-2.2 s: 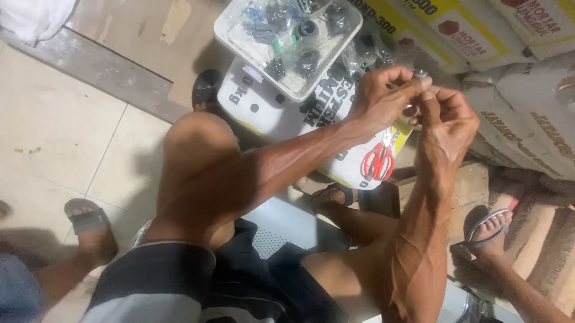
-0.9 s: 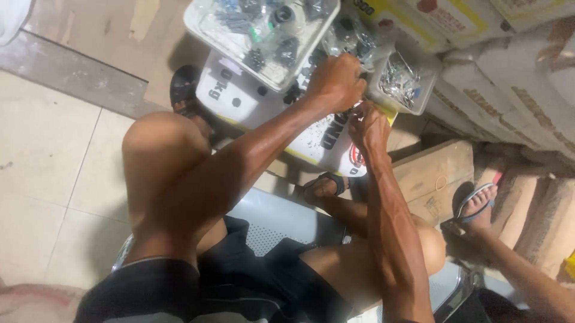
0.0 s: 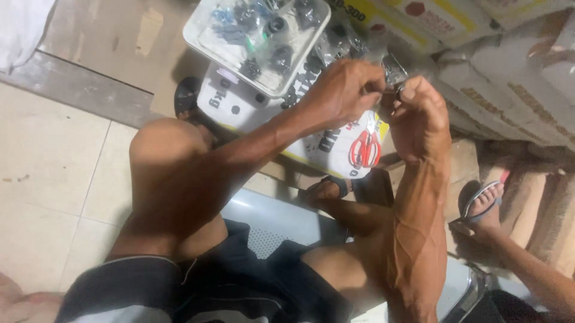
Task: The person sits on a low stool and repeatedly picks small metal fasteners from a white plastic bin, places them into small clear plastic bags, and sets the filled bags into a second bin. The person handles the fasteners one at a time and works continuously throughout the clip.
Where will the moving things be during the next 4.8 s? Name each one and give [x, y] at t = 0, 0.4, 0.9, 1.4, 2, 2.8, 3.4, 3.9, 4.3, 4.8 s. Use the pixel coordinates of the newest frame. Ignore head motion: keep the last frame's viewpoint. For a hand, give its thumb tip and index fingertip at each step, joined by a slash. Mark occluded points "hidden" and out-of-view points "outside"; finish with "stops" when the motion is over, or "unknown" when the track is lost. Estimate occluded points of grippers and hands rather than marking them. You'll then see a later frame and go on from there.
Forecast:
silver metal rivet: [393, 91] [400, 84] [373, 88] [376, 83] hidden hidden hidden hidden hidden hidden
left hand: [375, 94]/[375, 100] [386, 95]/[384, 103] [355, 92]/[358, 105] [371, 81]/[365, 86] [347, 89]/[348, 86] [362, 96]/[362, 105] [358, 114]/[355, 109] [374, 92]/[375, 105] [378, 92]/[385, 103] [377, 92]/[378, 101]
right hand: [402, 92]/[404, 98] [410, 80]/[408, 77] [373, 97]/[375, 94] [368, 86]/[373, 78] [369, 112]/[378, 115] [345, 126]/[352, 119] [363, 110]/[357, 109] [401, 88]/[401, 78] [404, 81]/[399, 70] [396, 89]/[393, 87]

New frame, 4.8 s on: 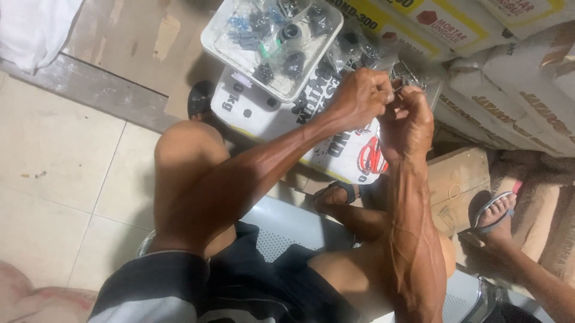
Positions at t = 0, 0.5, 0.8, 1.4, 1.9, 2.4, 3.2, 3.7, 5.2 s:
left hand: [387, 96]/[388, 105] [374, 89]/[377, 96] [382, 83]/[381, 90] [353, 97]/[356, 87] [345, 90]/[347, 92] [361, 106]/[361, 106] [365, 106]/[365, 113] [370, 95]/[368, 101] [354, 92]/[351, 96]
right hand: [407, 93]/[403, 91] [396, 90]/[392, 84] [388, 97]/[390, 90] [363, 122]/[364, 116] [359, 131]/[360, 125] [344, 128]/[353, 124] [376, 97]/[375, 102] [375, 104]/[377, 104] [355, 99]/[360, 91]

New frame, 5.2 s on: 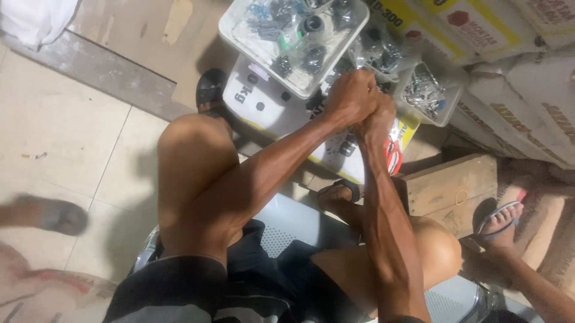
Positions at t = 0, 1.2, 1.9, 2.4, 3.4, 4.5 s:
left hand: [375, 91]/[372, 95] [406, 90]/[404, 101] [352, 89]/[357, 97] [387, 85]/[393, 88] [401, 91]/[408, 102] [355, 96]/[355, 84]
right hand: [371, 97]/[377, 90] [428, 98]/[429, 95] [370, 130]/[366, 127] [356, 115]/[361, 104] [436, 108]/[434, 105] [376, 127]/[381, 123]

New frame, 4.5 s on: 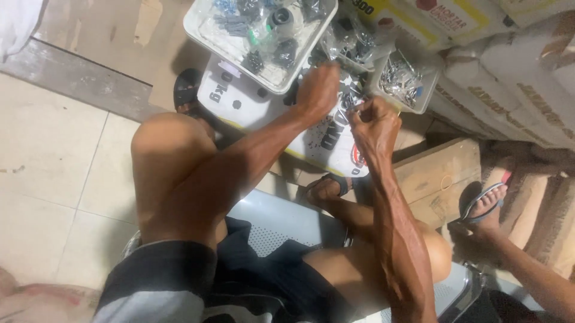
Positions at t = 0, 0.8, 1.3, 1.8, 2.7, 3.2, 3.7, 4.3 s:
silver metal rivet: hidden hidden [371, 79] [403, 71] hidden hidden hidden hidden
silver metal rivet: hidden hidden hidden hidden hidden [395, 105] [410, 107] [380, 95]
left hand: [330, 84]/[329, 73] [353, 73]/[352, 78] [359, 88]/[357, 92] [395, 72]/[402, 79] [375, 78]/[376, 87] [333, 76]/[339, 85] [324, 81]/[322, 97] [361, 68]/[362, 74]
right hand: [352, 115]/[357, 111] [339, 90]/[344, 82] [373, 85]/[377, 75] [403, 77]/[407, 72] [381, 100]/[384, 94] [401, 114]/[403, 113] [412, 113]/[418, 111] [380, 101]/[381, 85]

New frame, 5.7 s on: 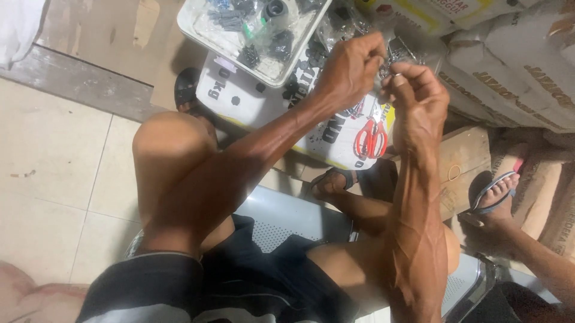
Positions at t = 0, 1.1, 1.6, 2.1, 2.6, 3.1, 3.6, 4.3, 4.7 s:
silver metal rivet: hidden hidden hidden hidden [397, 96] [398, 96] [409, 80] [391, 75] [392, 71]
left hand: [375, 55]/[381, 64] [339, 76]/[351, 62] [320, 85]/[320, 77] [319, 91]/[320, 89] [355, 74]/[353, 76] [365, 73]/[372, 64] [393, 69]/[395, 55] [387, 53]/[388, 53] [386, 54]/[387, 50]
right hand: [395, 77]/[394, 71] [341, 94]/[338, 93] [342, 110]/[342, 109] [350, 114]/[349, 111] [405, 100]/[411, 91] [408, 100]/[404, 98] [422, 82]/[419, 76] [405, 81]/[399, 77] [402, 81]/[396, 77]

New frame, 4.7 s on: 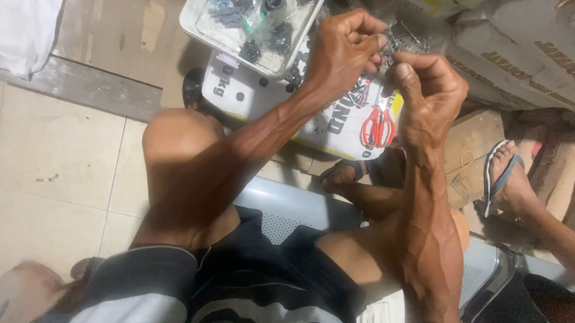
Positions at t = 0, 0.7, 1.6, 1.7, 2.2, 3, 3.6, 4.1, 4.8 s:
silver metal rivet: hidden hidden hidden hidden hidden [382, 99] [376, 74] [364, 66] [378, 56]
small black rubber washer: hidden hidden hidden hidden hidden hidden [358, 55] [358, 50] [376, 52]
left hand: [386, 38]/[387, 34] [360, 65]/[365, 65] [357, 61]/[359, 61] [353, 63]/[354, 63] [354, 46]/[355, 53] [324, 65]/[325, 67] [356, 51]/[356, 52] [355, 51]/[357, 55] [369, 50]/[375, 53]
right hand: [402, 63]/[397, 60] [357, 67]/[359, 75] [383, 95]/[371, 85] [369, 101]/[366, 97] [360, 102]/[357, 106] [388, 102]/[383, 99] [373, 88]/[377, 70] [366, 74]/[368, 67] [382, 58]/[380, 58]

